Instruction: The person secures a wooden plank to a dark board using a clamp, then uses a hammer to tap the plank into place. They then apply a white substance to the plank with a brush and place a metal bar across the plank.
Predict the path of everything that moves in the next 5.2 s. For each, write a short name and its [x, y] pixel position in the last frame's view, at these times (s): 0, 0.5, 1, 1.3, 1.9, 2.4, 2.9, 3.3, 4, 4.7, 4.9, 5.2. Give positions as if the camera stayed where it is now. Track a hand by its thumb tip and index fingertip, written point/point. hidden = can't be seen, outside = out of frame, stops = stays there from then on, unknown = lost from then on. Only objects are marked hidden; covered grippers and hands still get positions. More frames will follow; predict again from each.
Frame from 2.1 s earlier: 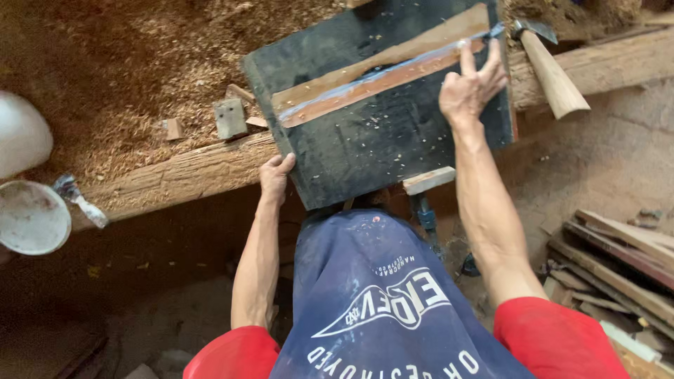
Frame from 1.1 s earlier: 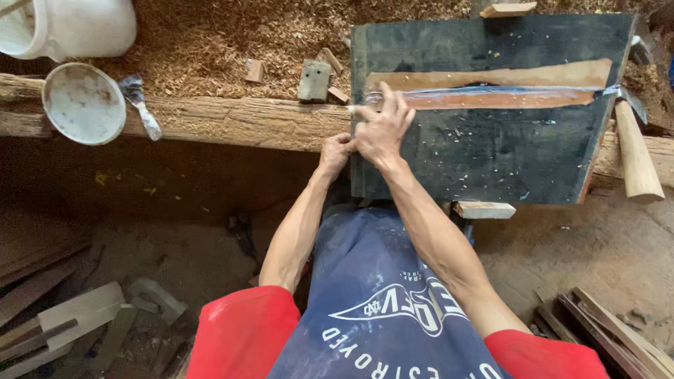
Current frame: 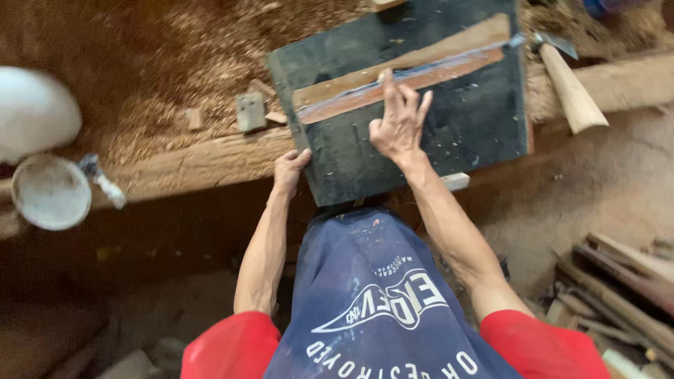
dark board with a bare wood stripe: [402, 93] [427, 111] [413, 101] [394, 97] [397, 103] [403, 102] [398, 102] [389, 92] [399, 83] [397, 95] stops
hatchet with wooden handle: [564, 80] [564, 80] [564, 80] [564, 80] [564, 80] [564, 80] [564, 80] [564, 94] [563, 103] [422, 104] [416, 99] [412, 103]
left hand: [308, 152]/[308, 153] [324, 171]/[321, 171] [307, 190]/[305, 186] [313, 184]/[310, 182] [317, 183]/[311, 180] [319, 182]/[314, 179] [321, 184]/[313, 181] [323, 177]/[300, 173] [320, 164]/[292, 167] [311, 152]/[293, 160] stops
right hand: [381, 122]/[389, 71] [283, 154]/[290, 139] [270, 170]/[272, 135] [346, 123]/[345, 101] [376, 114]/[389, 81] [335, 144]/[342, 113] [404, 167]/[406, 166] [561, 131]/[589, 119] [541, 165]/[555, 142] [432, 147]/[442, 117] [429, 142]/[436, 114] [418, 147]/[426, 117]

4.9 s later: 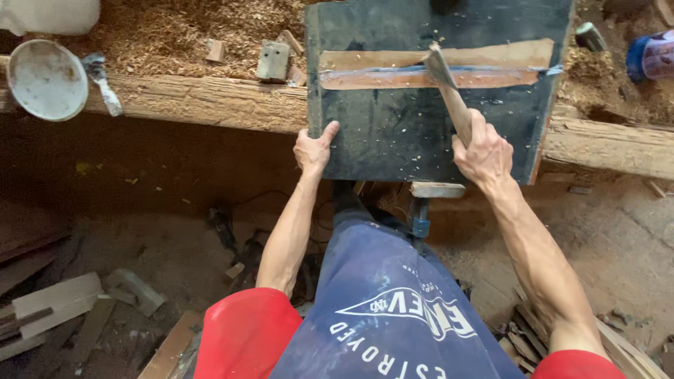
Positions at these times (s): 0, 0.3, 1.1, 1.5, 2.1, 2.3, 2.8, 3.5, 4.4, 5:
dark board with a bare wood stripe: [435, 89] [439, 90] [423, 84] [415, 86] [438, 80] [438, 80] [459, 90] [334, 124] [314, 82] [305, 72]
long metal bar clamp: [421, 219] [421, 219] [421, 219] [421, 219] [411, 203] [411, 196] [421, 204] [375, 179] [306, 94] [301, 89]
hatchet with wooden handle: [452, 97] [446, 99] [521, 97] [579, 75] [561, 93] stops
left hand: [337, 124]/[316, 130] [337, 124]/[316, 130] [336, 123]/[314, 133] [328, 122]/[301, 128] [421, 211]/[391, 191] [438, 214]/[405, 196] [434, 229]/[409, 208] [360, 284]/[386, 272] [284, 192]/[297, 204] [292, 182]/[268, 177]
right hand: [458, 137]/[472, 110] [447, 138]/[462, 109] [508, 129]/[519, 112] [572, 107]/[582, 95] [433, 230]/[424, 209] [416, 226]/[406, 210] [427, 245]/[421, 234] outside/[361, 307] [383, 137]/[413, 112] [391, 103]/[413, 73]

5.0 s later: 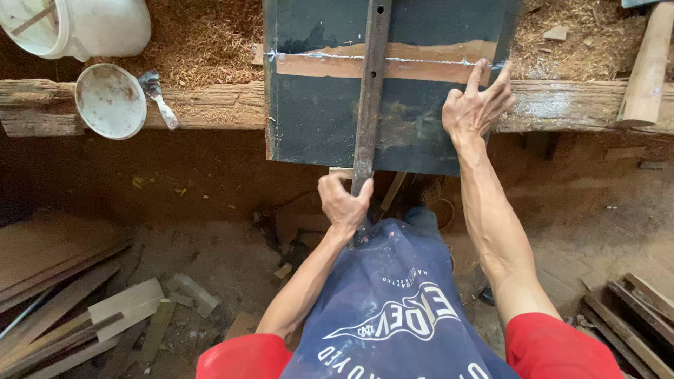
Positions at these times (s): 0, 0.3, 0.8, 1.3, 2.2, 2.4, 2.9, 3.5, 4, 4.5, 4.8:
dark board with a bare wood stripe: [381, 72] [380, 74] [377, 72] [378, 71] [380, 71] [383, 69] [380, 76] [381, 79] [397, 79] stops
long metal bar clamp: [371, 89] [374, 81] [371, 77] [371, 77] [375, 77] [375, 75] [374, 76] [378, 85] [386, 78] stops
left hand: [368, 181]/[344, 178] [380, 139]/[354, 125] [380, 137]/[353, 124] [382, 137]/[355, 123] [383, 137]/[356, 124] [384, 136]/[357, 122] [383, 137]/[356, 124] [386, 143]/[359, 131] [390, 143]/[363, 128] [395, 148]/[370, 132] [398, 145]/[374, 132]
right hand: [461, 93]/[486, 59] [458, 96]/[477, 64] [435, 93]/[440, 58] [412, 94]/[413, 55] [409, 94]/[392, 60] [408, 88]/[398, 56] [428, 91]/[412, 70] [440, 112]/[437, 85] [340, 94]/[372, 53] [317, 97]/[315, 50] [317, 95]/[304, 59]

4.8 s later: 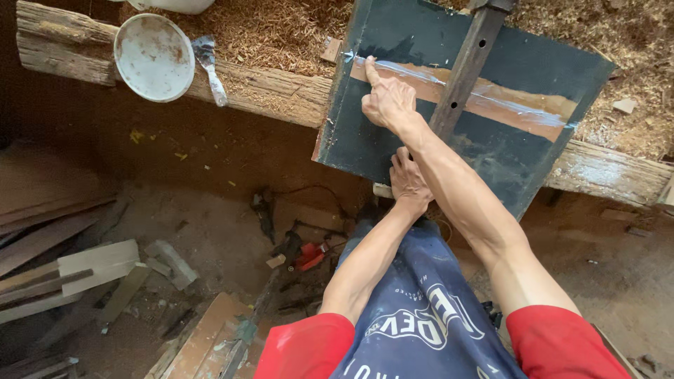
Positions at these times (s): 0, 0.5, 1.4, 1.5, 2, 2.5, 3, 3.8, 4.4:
dark board with a bare wood stripe: [459, 103] [459, 103] [458, 108] [456, 113] [457, 118] [450, 119] [451, 121] [438, 125] [447, 134]
long metal bar clamp: [455, 103] [455, 105] [453, 104] [452, 107] [465, 83] [444, 119] [441, 121] [436, 102] [443, 124]
left hand: [438, 171]/[417, 151] [436, 171]/[413, 150] [438, 177]/[417, 153] [438, 177]/[417, 153] [438, 174]/[416, 155] [433, 178]/[413, 159] [431, 180]/[410, 161] [415, 177]/[396, 159] [270, 129]/[258, 137]
right hand: [374, 98]/[370, 55] [377, 100]/[363, 64] [389, 112]/[428, 71] [402, 113]/[446, 82] [433, 131]/[448, 90] [534, 166]/[561, 131] [465, 162]/[484, 125] [436, 211]/[457, 178] [399, 201]/[428, 179]

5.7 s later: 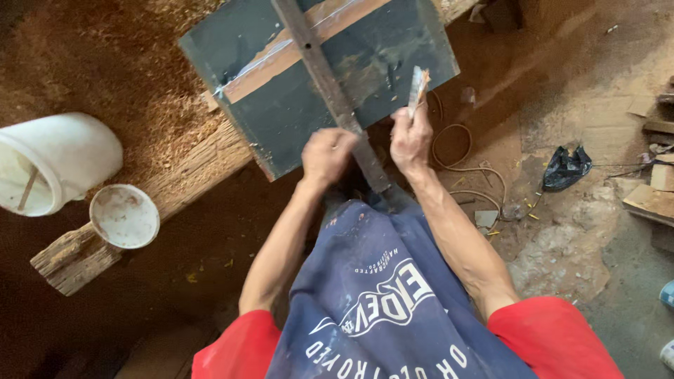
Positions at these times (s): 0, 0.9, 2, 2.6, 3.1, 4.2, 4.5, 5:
dark board with a bare wood stripe: [321, 58] [324, 55] [325, 73] [329, 76] [322, 74] [321, 51] stops
putty knife with white handle: [417, 93] [430, 127] [434, 121] [454, 114] [387, 150] outside outside [370, 20]
left hand: [349, 139]/[345, 138] [295, 84]/[283, 89] [296, 93]/[285, 97] [297, 90]/[287, 95] [298, 93]/[287, 98] [297, 97]/[288, 103] stops
right hand: [408, 106]/[423, 82] [436, 121]/[434, 115] [436, 122]/[430, 136] [449, 112]/[452, 89] [389, 142]/[388, 125] [498, 18]/[507, 3] [497, 15]/outside [376, 32]/[360, 9]

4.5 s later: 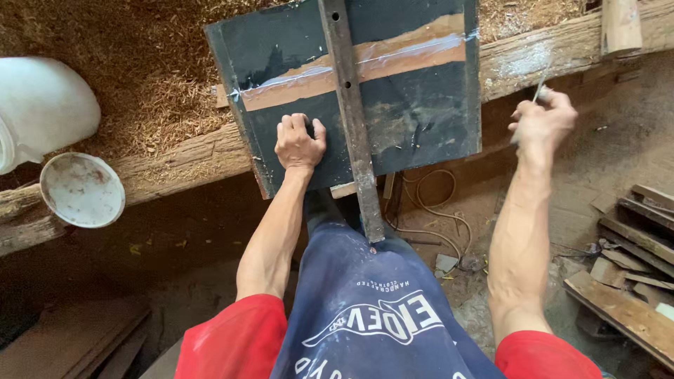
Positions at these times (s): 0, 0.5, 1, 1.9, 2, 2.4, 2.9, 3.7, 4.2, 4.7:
dark board with a bare wood stripe: [351, 82] [353, 84] [353, 83] [355, 77] [355, 77] [355, 76] [359, 83] [361, 72] [368, 71] [355, 72]
putty knife with white handle: [535, 100] [407, 66] [383, 76] [450, 49] [451, 46] [435, 73] [408, 91] [346, 80] [272, 110] [299, 77]
left hand: [316, 121]/[306, 124] [319, 124]/[308, 126] [320, 122]/[309, 124] [324, 118]/[314, 122] [324, 118]/[314, 122] [326, 120]/[316, 124] [328, 120]/[319, 125] [323, 130]/[314, 132] [330, 136]/[321, 136] [324, 130]/[316, 135]
right hand: [527, 107]/[539, 91] [418, 86]/[410, 58] [395, 95]/[388, 82] [454, 60]/[449, 58] [450, 42]/[456, 45] [440, 50]/[442, 63] [401, 74]/[406, 80] [336, 69]/[334, 68] [265, 77]/[275, 85] [309, 89]/[295, 73]

